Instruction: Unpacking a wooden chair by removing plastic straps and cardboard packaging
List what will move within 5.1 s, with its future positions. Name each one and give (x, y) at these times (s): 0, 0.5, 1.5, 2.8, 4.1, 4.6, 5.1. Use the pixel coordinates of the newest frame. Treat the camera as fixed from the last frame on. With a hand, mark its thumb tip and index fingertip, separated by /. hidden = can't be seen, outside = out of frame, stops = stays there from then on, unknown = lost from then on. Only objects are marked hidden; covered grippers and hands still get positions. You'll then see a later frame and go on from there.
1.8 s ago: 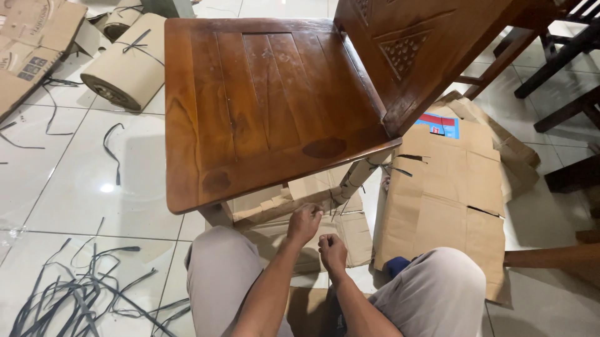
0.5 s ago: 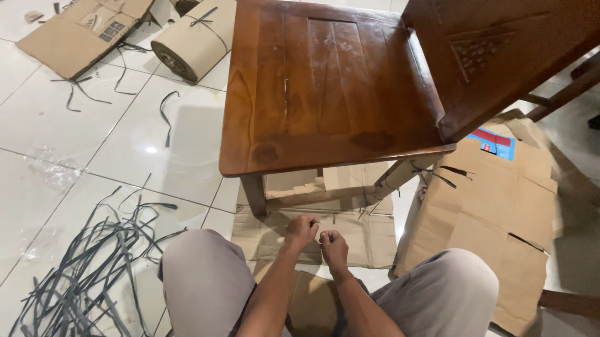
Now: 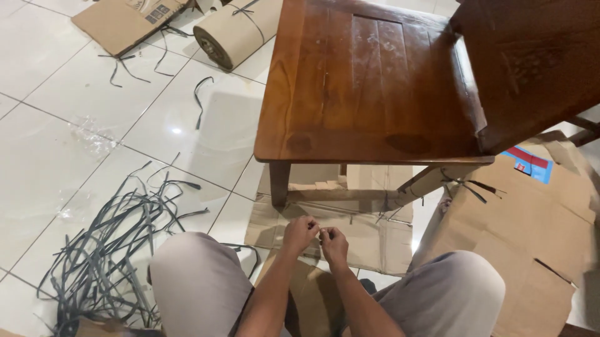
short black plastic strap: hidden hidden (142, 161) (142, 161) (155, 175) (212, 222) (251, 216)
long black plastic strap: (249, 248) (249, 248) (213, 231) (188, 258) (207, 257) stops
left hand: (316, 226)/(316, 228) (284, 232)/(284, 232) (244, 247)/(238, 230) (222, 256)/(214, 258) (192, 196)/(184, 184) (255, 222)/(255, 215) (276, 221)/(279, 224)
right hand: (322, 230)/(321, 234) (293, 229)/(293, 233) (257, 236)/(258, 232) (249, 241)/(246, 237) (257, 246)/(252, 221) (265, 206)/(265, 208) (282, 214)/(282, 212)

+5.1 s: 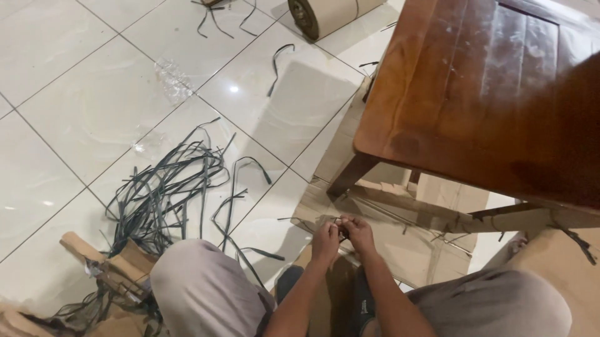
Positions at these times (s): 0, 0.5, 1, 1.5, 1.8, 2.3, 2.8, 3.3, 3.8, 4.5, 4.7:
short black plastic strap: (323, 222) (366, 230) (407, 258) (432, 267) (436, 266) (426, 265) (416, 263) (443, 275) (411, 251) (406, 214) (404, 213)
left hand: (337, 226)/(337, 229) (361, 227)/(355, 225) (391, 244)/(390, 240) (408, 241)/(408, 240) (409, 252)/(410, 246) (406, 240)/(404, 230) (396, 221)/(396, 224) (404, 203)/(405, 196) (389, 209)/(390, 203) (387, 206)/(390, 198) (386, 206)/(392, 197)
right hand: (342, 219)/(342, 217) (363, 235)/(363, 240) (393, 249)/(392, 254) (416, 263)/(413, 267) (416, 259)/(411, 261) (407, 256)/(407, 262) (397, 257)/(393, 260) (420, 274)/(412, 276) (397, 243)/(393, 249) (391, 215)/(389, 219) (394, 211)/(387, 210)

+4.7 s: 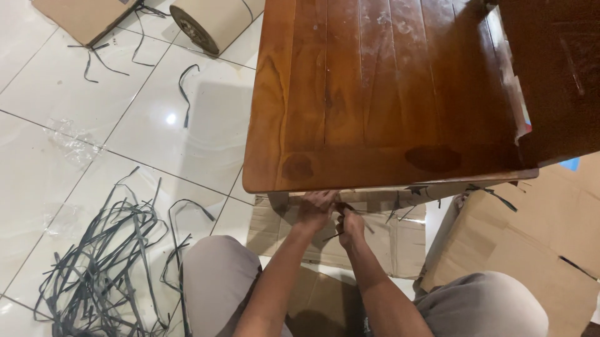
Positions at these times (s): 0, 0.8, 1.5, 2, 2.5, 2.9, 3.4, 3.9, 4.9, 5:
short black plastic strap: (341, 215) (351, 218) (330, 213) (326, 210) (326, 216) (325, 216) (323, 217) (321, 202) (327, 194) (329, 194)
left hand: (334, 205)/(337, 193) (345, 203)/(350, 189) (323, 201)/(322, 191) (327, 200)/(318, 199) (324, 188)/(315, 189) (323, 186)/(317, 183) (324, 185)/(318, 189) (325, 188)/(324, 190) (325, 198)/(323, 197) (325, 194)/(325, 194)
right hand: (343, 206)/(337, 207) (357, 208)/(356, 208) (331, 207)/(328, 207) (329, 202)/(327, 202) (324, 208)/(322, 207) (321, 210)/(321, 208) (324, 212)/(321, 209) (323, 207)/(321, 216) (330, 186)/(328, 190) (336, 183)/(331, 191)

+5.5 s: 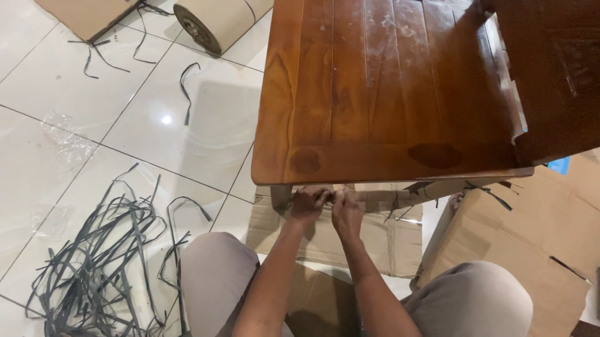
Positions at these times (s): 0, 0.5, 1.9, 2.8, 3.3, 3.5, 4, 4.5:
left hand: (329, 190)/(330, 192) (329, 189)/(327, 194) (327, 188)/(326, 192) (323, 193)/(316, 194) (316, 191)/(310, 194) (302, 189)/(296, 192) (305, 188)/(300, 191) (320, 186)/(316, 189)
right hand: (340, 192)/(336, 197) (333, 204)/(334, 203) (326, 205)/(327, 206) (319, 204)/(316, 204) (328, 200)/(327, 205) stops

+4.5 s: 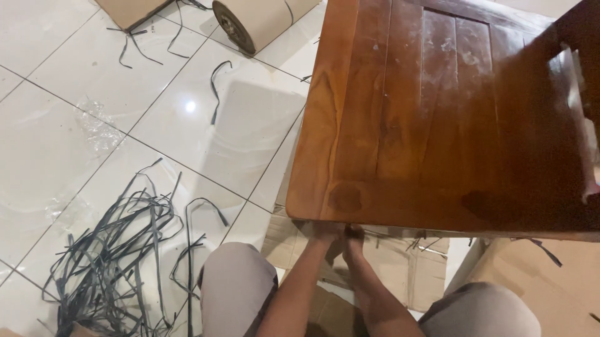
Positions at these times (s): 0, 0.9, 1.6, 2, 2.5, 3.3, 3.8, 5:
short black plastic strap: hidden (344, 214) (344, 213) (342, 215) (337, 217) (342, 227) stops
left hand: (336, 204)/(332, 207) (341, 218)/(339, 219) (337, 218)/(338, 219) (335, 222)/(334, 222) (333, 227)/(336, 219) (336, 231)/(342, 226) (336, 228)/(339, 229) (335, 235)/(333, 234)
right hand: (345, 220)/(341, 225) (347, 222)/(346, 216) (350, 214)/(354, 219) (346, 216)/(347, 218) (338, 216)/(335, 221) (340, 233)/(339, 233) (339, 235)/(341, 234) (342, 233)/(338, 230)

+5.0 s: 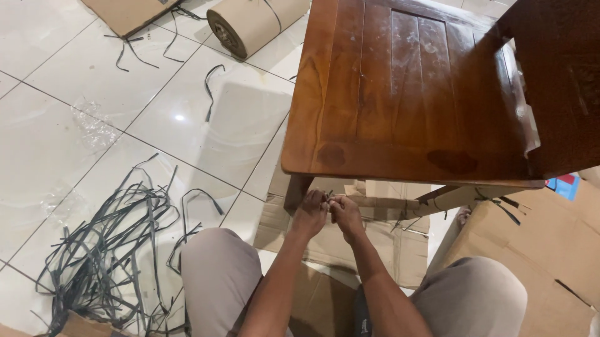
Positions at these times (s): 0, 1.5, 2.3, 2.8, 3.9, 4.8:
left hand: (325, 203)/(323, 203) (321, 190)/(323, 194) (321, 188)/(320, 190) (320, 188)/(314, 188) (324, 196)/(324, 198) (326, 199)/(325, 199)

